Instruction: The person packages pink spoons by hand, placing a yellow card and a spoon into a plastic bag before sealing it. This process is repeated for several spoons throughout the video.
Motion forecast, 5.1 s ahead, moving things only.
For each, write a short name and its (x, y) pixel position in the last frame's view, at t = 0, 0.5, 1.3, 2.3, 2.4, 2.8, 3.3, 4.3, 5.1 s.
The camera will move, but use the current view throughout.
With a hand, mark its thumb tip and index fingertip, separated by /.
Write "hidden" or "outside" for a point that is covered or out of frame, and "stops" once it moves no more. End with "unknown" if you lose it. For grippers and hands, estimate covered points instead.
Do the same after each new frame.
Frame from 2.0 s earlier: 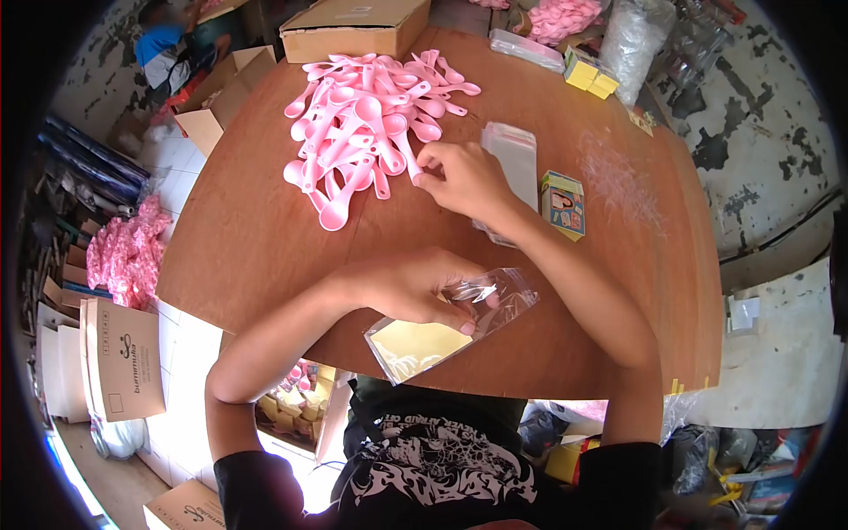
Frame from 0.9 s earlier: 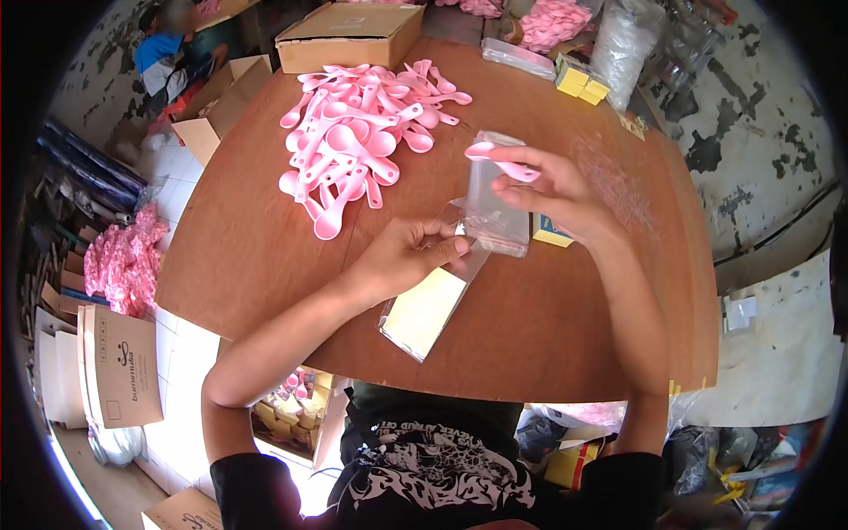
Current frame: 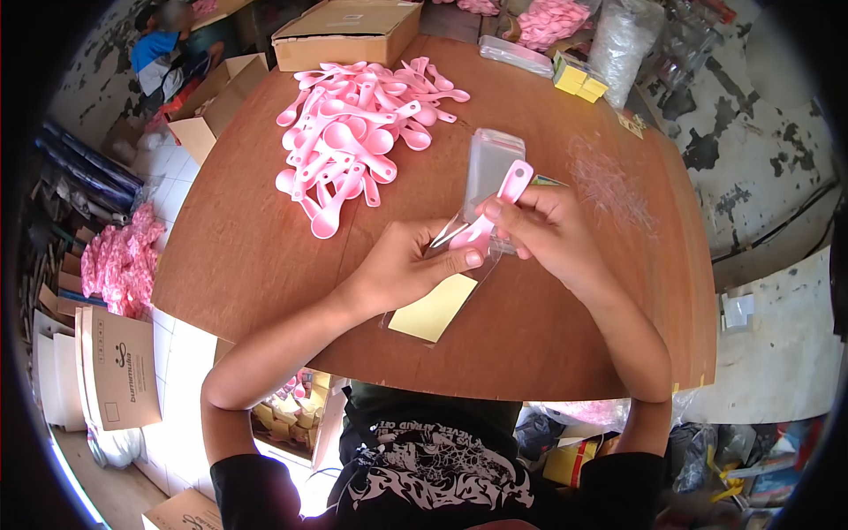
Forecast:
pink plastic spoon: (489, 219) (489, 248) (546, 260) (527, 344) (526, 345) (549, 311) (535, 281) (521, 277) (518, 277)
clear plastic bag: (448, 277) (471, 277) (538, 263) (525, 334) (526, 335) (545, 300) (527, 271) (501, 292) (499, 302)
yellow card: (432, 307) (445, 312) (526, 287) (507, 359) (506, 360) (520, 347) (506, 307) (496, 317) (493, 317)
left hand: (478, 252)/(482, 244) (474, 231)/(487, 258) (531, 252)/(530, 192) (521, 301)/(545, 277) (515, 306)/(546, 279) (519, 264)/(538, 225) (510, 231)/(525, 209) (501, 265)/(501, 255) (476, 272)/(491, 267)
right hand: (488, 205)/(485, 215) (513, 210)/(516, 201) (568, 228)/(565, 215) (557, 286)/(565, 275) (560, 282)/(565, 272) (694, 191)/(687, 186) (576, 241)/(567, 214) (535, 262)/(526, 257) (537, 273)/(526, 269)

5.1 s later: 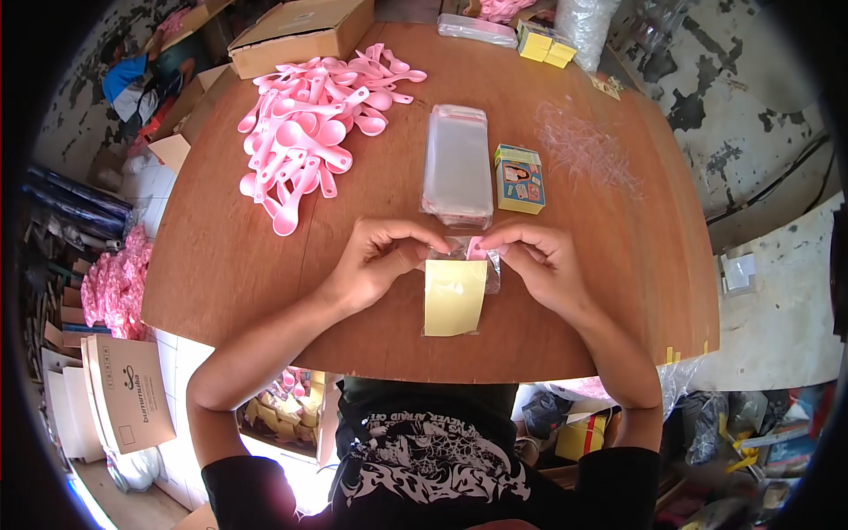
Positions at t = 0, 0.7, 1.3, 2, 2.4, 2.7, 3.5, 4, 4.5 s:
pink plastic spoon: (476, 252) (460, 276) hidden hidden hidden hidden hidden hidden hidden
clear plastic bag: (457, 280) (434, 303) hidden hidden hidden hidden hidden hidden hidden
yellow card: (453, 297) (427, 316) hidden hidden hidden hidden hidden hidden hidden
clear plastic bag: hidden hidden (457, 168) (479, 227) (408, 160) (420, 161) (452, 230) (463, 247) (428, 277)
yellow card: hidden hidden hidden (521, 171) (519, 180) (517, 178) (476, 219) (438, 269) (381, 307)
left hand: (429, 250)/(445, 244) (414, 303)/(422, 271) (302, 416)/(308, 397) (450, 237)/(458, 220) (409, 187)/(397, 177) (407, 169)/(408, 137) (460, 234)/(468, 209) (491, 209)/(502, 197) (414, 305)/(435, 273)
right hand: (498, 245)/(484, 242) (485, 288)/(476, 263) (470, 209)/(470, 198) (493, 215)/(489, 207) (530, 202)/(527, 186) (536, 183)/(536, 177) (515, 196)/(515, 181) (488, 246)/(473, 231) (444, 134)/(440, 129)

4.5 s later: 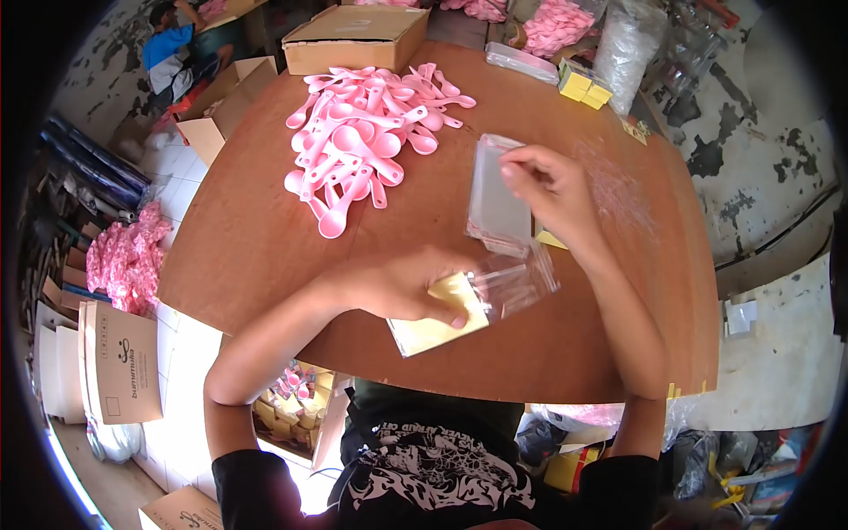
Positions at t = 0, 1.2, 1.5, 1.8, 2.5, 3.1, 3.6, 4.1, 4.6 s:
pink plastic spoon: (368, 155) (567, 199) (535, 223) (500, 226) (536, 202) (471, 302) (469, 304) (472, 323) (468, 281)
clear plastic bag: (480, 297) (457, 253) (467, 265) (476, 267) (551, 192) (482, 308) (479, 316) (473, 331) (489, 280)
yellow card: (439, 319) (438, 277) (448, 283) (445, 298) (456, 322) (468, 346) (461, 350) (446, 363) (474, 322)
left hand: (465, 321)/(485, 293) (459, 271)/(462, 243) (468, 280)/(477, 245) (472, 242)/(482, 247) (450, 216)/(452, 181) (486, 256)/(495, 255) (491, 259)/(502, 254) (481, 297)/(503, 280) (474, 245)/(486, 222)
right hand: (506, 167)/(502, 161) (603, 196)/(594, 184) (570, 204)/(560, 199) (521, 195)/(527, 186) (563, 166)/(560, 132) (523, 249)/(526, 235) (520, 263)/(509, 244) (517, 272)/(522, 270) (643, 168)/(635, 165)

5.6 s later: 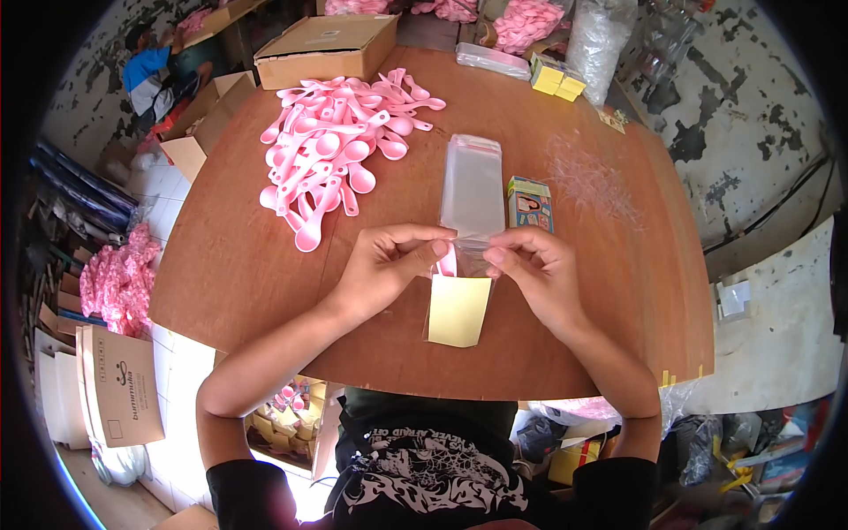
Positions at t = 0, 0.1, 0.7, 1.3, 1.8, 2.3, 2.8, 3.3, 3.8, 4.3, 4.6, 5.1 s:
clear plastic bag: (461, 285) (461, 285) (461, 297) (448, 300) hidden hidden hidden hidden hidden hidden hidden hidden
yellow card: (457, 310) (457, 311) (457, 317) (439, 324) hidden hidden hidden hidden hidden hidden hidden hidden
clear plastic bag: hidden hidden hidden hidden hidden (474, 197) (491, 282) (440, 246) (439, 279) (461, 294) (454, 300) (480, 279)
yellow card: hidden hidden hidden hidden hidden hidden (547, 210) (532, 213) (536, 230) (515, 235) (495, 260) (483, 277)
left hand: (443, 242)/(454, 235) (440, 243)/(452, 234) (430, 255)/(444, 255) (444, 291)/(444, 253) (324, 420)/(330, 394) (369, 455)/(384, 431) (474, 287)/(474, 283) (443, 232)/(449, 218) (446, 254)/(448, 253) (460, 283)/(461, 280) (467, 280)/(469, 279) (507, 258)/(504, 254)
right hand: (495, 248)/(490, 244) (497, 250)/(490, 247) (502, 264)/(490, 261) (487, 290)/(493, 269) (499, 230)/(501, 220) (485, 218)/(487, 219) (532, 255)/(529, 245) (542, 231)/(541, 217) (579, 218)/(572, 214) (558, 227)/(553, 215) (533, 242)/(532, 229) (525, 262)/(520, 250)

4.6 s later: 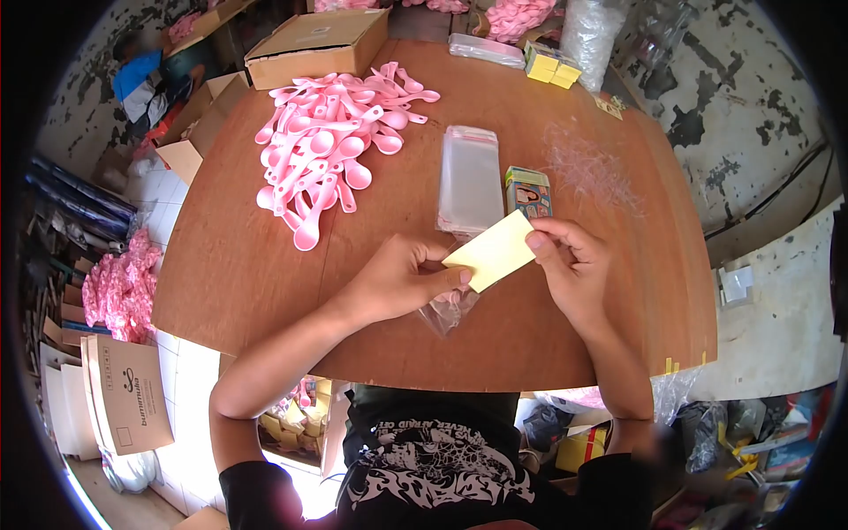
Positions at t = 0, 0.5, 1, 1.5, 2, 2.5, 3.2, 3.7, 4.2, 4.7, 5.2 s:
pink plastic spoon: (380, 139) (380, 139) (380, 139) (380, 139) (410, 185) (402, 196) (445, 162) (518, 220) (503, 229) (480, 248) (476, 250)
clear plastic bag: (454, 293) (480, 272) (471, 287) (429, 313) (428, 304) (422, 273) (428, 282) (428, 288) (429, 293) (431, 294) (442, 296)
yellow card: (494, 252) (483, 269) (449, 307) (388, 339) (384, 335) (395, 310) (398, 322) (397, 326) (395, 328) (402, 325) (417, 321)
left hand: (466, 273)/(469, 272) (506, 250)/(504, 246) (519, 236)/(524, 222) (439, 338)/(453, 314) (430, 334)/(452, 301) (438, 292)/(446, 258) (441, 306)/(453, 274) (443, 306)/(454, 270) (444, 313)/(460, 279) (453, 296)/(458, 260) (444, 258)/(453, 275)
right hand: (532, 232)/(531, 220) (524, 253)/(518, 241) (502, 273)/(491, 267) (400, 166)/(396, 157) (398, 178)/(416, 173) (400, 170)/(402, 153) (442, 157)/(446, 111) (530, 210)/(569, 173) (517, 212)/(542, 177) (493, 232)/(513, 196) (486, 235)/(510, 197)

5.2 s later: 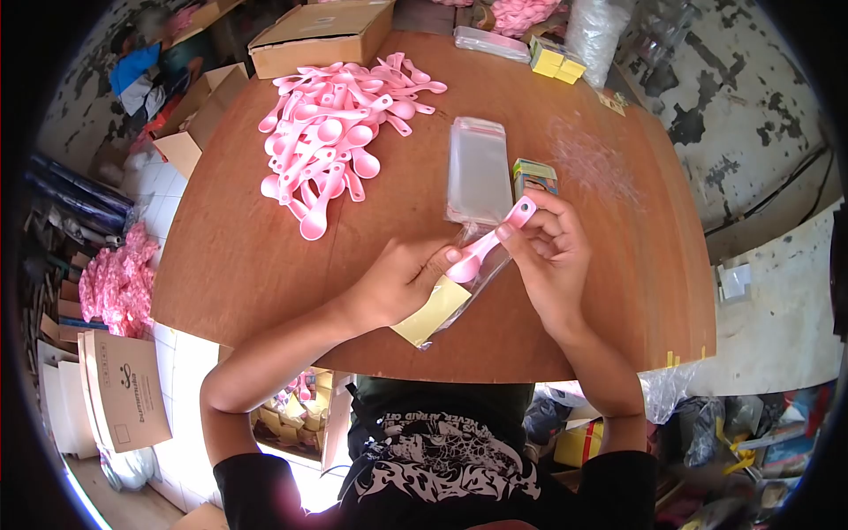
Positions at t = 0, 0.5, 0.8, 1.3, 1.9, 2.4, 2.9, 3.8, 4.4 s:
pink plastic spoon: (490, 240) (474, 257) (521, 140) (445, 290) (457, 309) (466, 306) (460, 298) (448, 279) (458, 273)
clear plastic bag: (456, 286) (457, 278) (524, 141) (458, 299) (456, 313) (463, 309) (466, 295) (457, 279) (460, 278)
yellow card: (431, 311) (436, 309) (501, 157) (440, 335) (430, 349) (425, 346) (432, 343) (436, 323) (446, 313)
left hand: (459, 247)/(466, 265) (457, 249)/(467, 239) (424, 225)/(431, 183) (466, 261)/(481, 229) (468, 285)/(478, 250) (470, 292)/(488, 246) (466, 279)/(473, 230) (453, 258)/(457, 210) (461, 252)/(463, 211)
right hand: (502, 224)/(524, 188) (498, 227)/(491, 212) (563, 121)/(552, 101) (489, 233)/(480, 207) (482, 249)/(491, 248) (504, 245)/(514, 241) (533, 237)/(537, 231) (654, 185)/(649, 180) (484, 239)/(477, 228)

